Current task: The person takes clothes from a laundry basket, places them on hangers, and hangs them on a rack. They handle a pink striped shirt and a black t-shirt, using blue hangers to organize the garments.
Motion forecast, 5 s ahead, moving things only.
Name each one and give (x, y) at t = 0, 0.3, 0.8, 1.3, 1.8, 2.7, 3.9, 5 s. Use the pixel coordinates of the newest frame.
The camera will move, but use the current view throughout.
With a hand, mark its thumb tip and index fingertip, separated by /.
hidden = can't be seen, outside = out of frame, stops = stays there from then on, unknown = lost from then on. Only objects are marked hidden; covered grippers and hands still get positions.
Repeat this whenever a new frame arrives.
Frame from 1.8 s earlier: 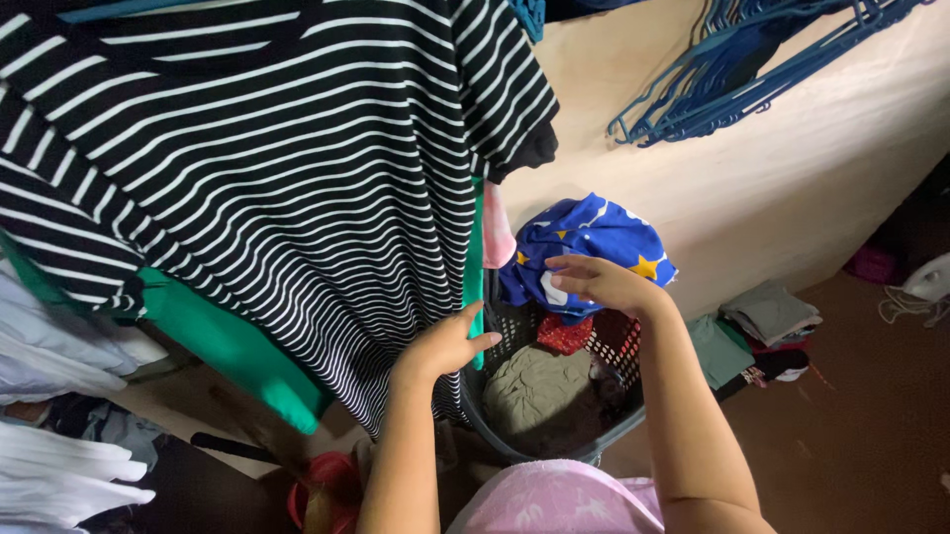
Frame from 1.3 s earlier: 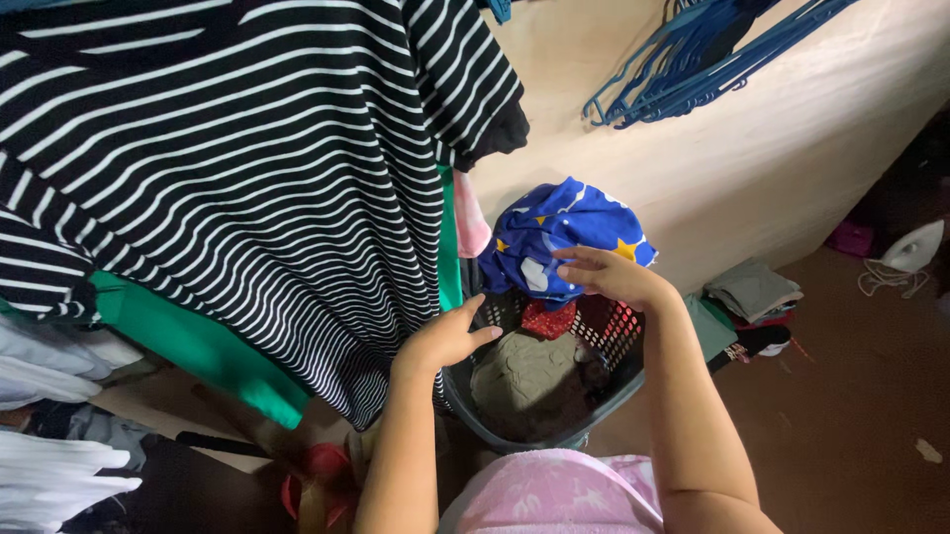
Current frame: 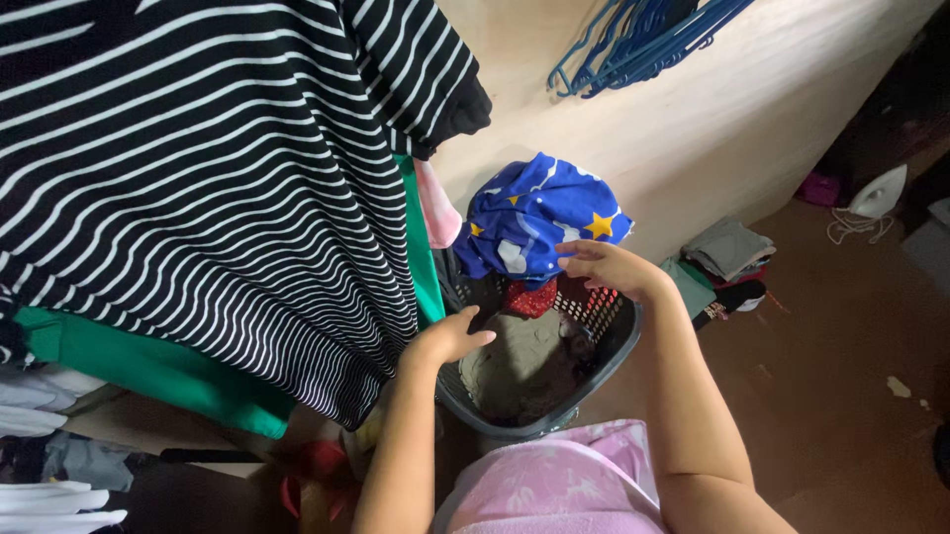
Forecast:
pink striped shirt: hidden hidden hidden hidden (569, 310) (570, 328) (546, 333) (545, 257)
left hand: (493, 336)/(474, 302) (494, 357)/(478, 331) (485, 370)/(473, 369) (479, 367)/(471, 372) (472, 367)/(467, 367) (477, 370)/(472, 364) (473, 358)/(465, 358) (425, 216)/(435, 208)
right hand: (566, 266)/(556, 249) (561, 282)/(552, 278) (553, 312)/(548, 305) (516, 316)/(518, 319) (518, 332)/(524, 326) (538, 345)/(544, 341) (527, 374)/(528, 370) (659, 164)/(646, 159)

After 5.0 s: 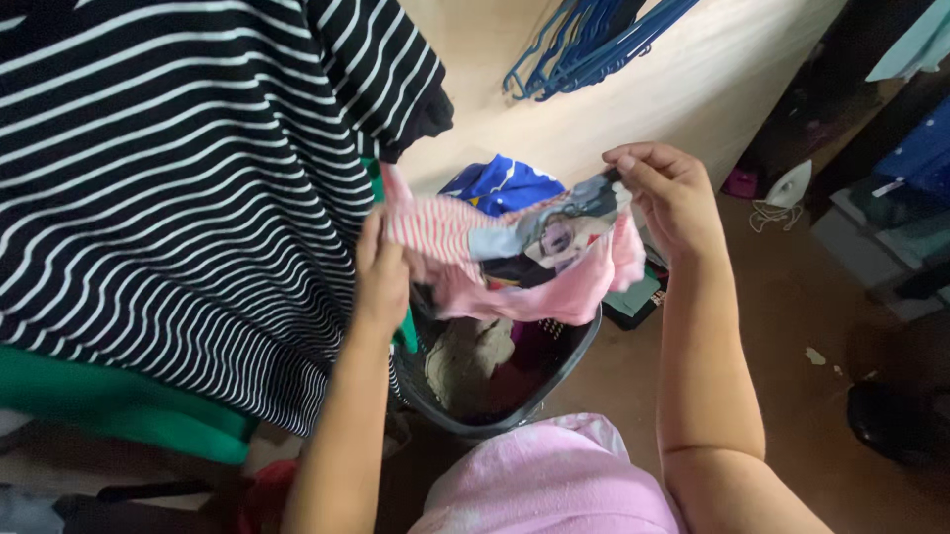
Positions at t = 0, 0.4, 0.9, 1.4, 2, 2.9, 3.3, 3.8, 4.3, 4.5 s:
pink striped shirt: (520, 255) (485, 303) (527, 309) (499, 307) (496, 269) (573, 168) (587, 116) (618, 55) (634, 45) (629, 60)
left hand: (400, 222)/(408, 213) (414, 161)/(426, 158) (479, 349)/(481, 264) (474, 269)/(472, 284) (461, 228)/(457, 224) (518, 179)/(493, 148) (543, 57)/(524, 46) outside outside outside
right hand: (620, 163)/(607, 159) (566, 207)/(558, 205) (556, 211)/(551, 206) (542, 206)/(543, 165) (571, 221)/(564, 218) (658, 82)/(638, 84) (658, 17)/(669, 30) outside outside outside

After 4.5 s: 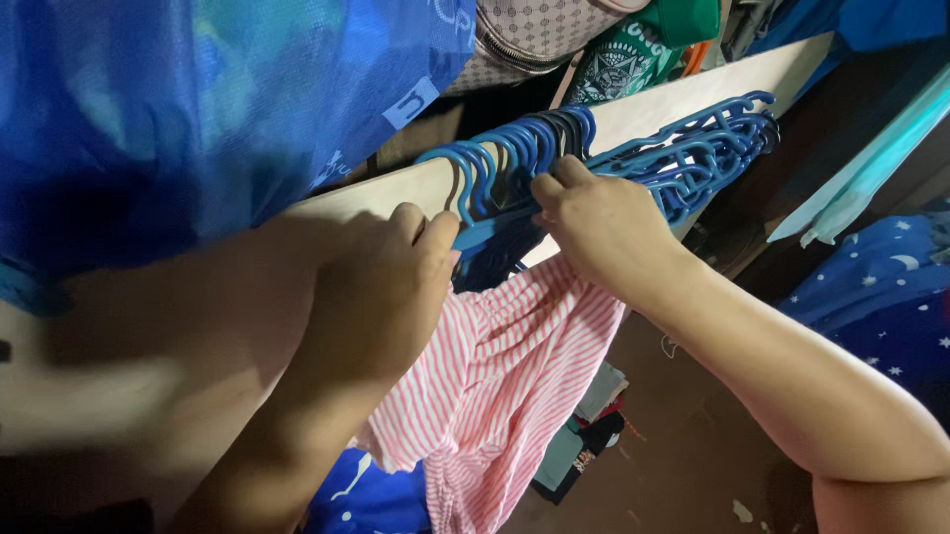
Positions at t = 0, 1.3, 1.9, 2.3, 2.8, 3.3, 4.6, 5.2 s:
pink striped shirt: (490, 383) (525, 313) (561, 310) (583, 304) (607, 319) (591, 326) outside outside
blue plastic hanger: (517, 223) (520, 183) (549, 178) (547, 175) (544, 173) (533, 174) (360, 241) (254, 318)
left hand: (451, 254)/(444, 228) (457, 262)/(431, 230) (517, 218)/(492, 191) (546, 279)/(525, 247) (567, 306)/(531, 263) (519, 307)/(510, 303) outside outside
right hand: (538, 226)/(549, 194) (562, 169)/(580, 148) (591, 170)/(615, 147) (602, 157)/(623, 136) (608, 158)/(624, 136) (615, 158)/(623, 138) (482, 444)/(499, 430) (334, 516)/(339, 530)

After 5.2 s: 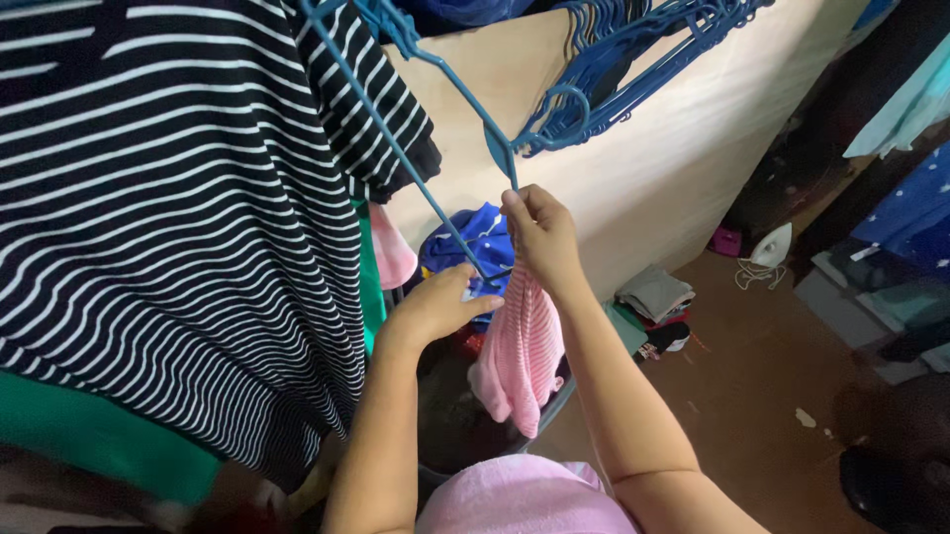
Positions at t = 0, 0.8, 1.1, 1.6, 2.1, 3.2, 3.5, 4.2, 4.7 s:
pink striped shirt: (520, 349) (503, 324) (510, 297) (487, 314) (535, 278) (595, 210) (572, 241) (500, 331) (518, 347)
blue plastic hanger: (453, 133) (501, 147) (501, 162) (552, 182) (536, 149) (580, 106) (575, 126) (572, 178) (638, 141)
left hand: (501, 306)/(477, 271) (485, 217)/(507, 214) (454, 199)/(488, 190) (486, 218)/(478, 214) (534, 154)/(553, 155) (574, 117)/(586, 110) (560, 159)/(573, 147) (482, 248)/(498, 240) (524, 283)/(531, 284)
right hand: (509, 194)/(506, 215) (560, 205)/(549, 207) (553, 209)/(533, 224) (586, 214)/(593, 220) (575, 243)/(566, 230) (620, 193)/(621, 187) (607, 195)/(598, 193) (563, 275)/(573, 274) (585, 238)/(596, 243)

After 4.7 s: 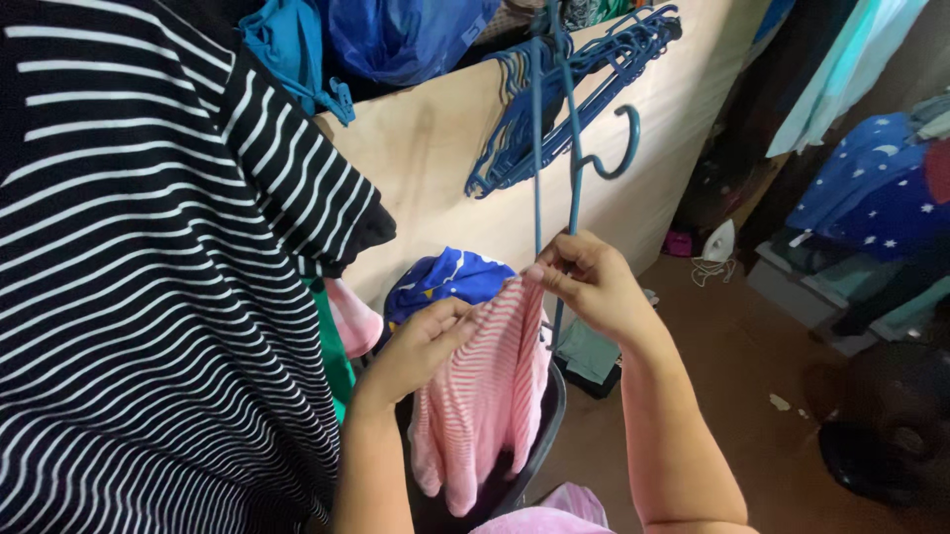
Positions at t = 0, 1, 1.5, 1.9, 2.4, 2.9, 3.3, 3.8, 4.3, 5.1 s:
pink striped shirt: (479, 393) (690, 252) (772, 213) (808, 200) (816, 175) (857, 151) (853, 190) (835, 230) (852, 187) (802, 201)
blue plastic hanger: (564, 171) outside (908, 71) (904, 120) (931, 120) (899, 103) outside outside outside (934, 256)
left hand: (477, 324)/(485, 323) (671, 223)/(694, 206) (748, 136)/(749, 142) (798, 135)/(799, 144) (849, 86)/(849, 89) (877, 53)/(874, 43) (872, 200)/(884, 119) (811, 137)/(828, 132) (850, 62)/(858, 37) (747, 38)/(748, 7)
right hand: (529, 273)/(541, 275) (829, 72)/(842, 69) (903, 125)/(899, 131) (889, 162)/(886, 170) (862, 168)/(878, 149) (860, 155)/(865, 158) (937, 151)/(929, 146) (938, 162)/(925, 179) (893, 194)/(908, 170) (916, 252)/(897, 248)

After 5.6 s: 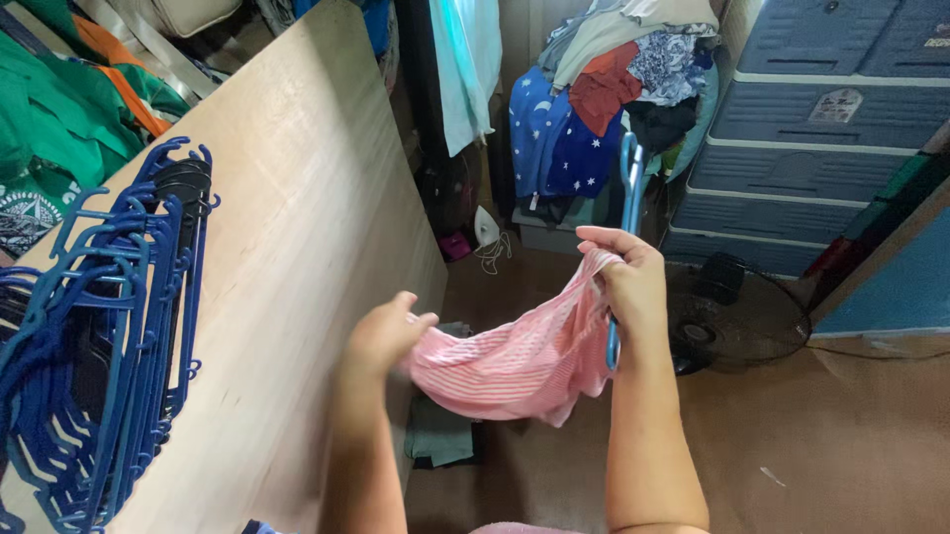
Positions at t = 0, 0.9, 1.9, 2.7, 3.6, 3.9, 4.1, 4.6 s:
pink striped shirt: (520, 360) (523, 351) (503, 348) (540, 377) (454, 333) (473, 353) (479, 362) (501, 362)
blue plastic hanger: (628, 215) (623, 205) (666, 208) (563, 187) (584, 226) (607, 248) (607, 242) (631, 220)
left hand: (436, 319)/(412, 298) (466, 269)/(466, 273) (370, 259)/(374, 266) (523, 285)/(518, 283) (303, 254)/(307, 255) (334, 260)/(340, 264) (341, 260)/(345, 265) (384, 278)/(380, 269)
right hand: (588, 249)/(581, 231) (581, 256)/(575, 227) (616, 249)/(611, 232) (534, 267)/(525, 247) (555, 287)/(565, 247) (582, 294)/(590, 252) (591, 298)/(589, 249) (606, 283)/(610, 232)

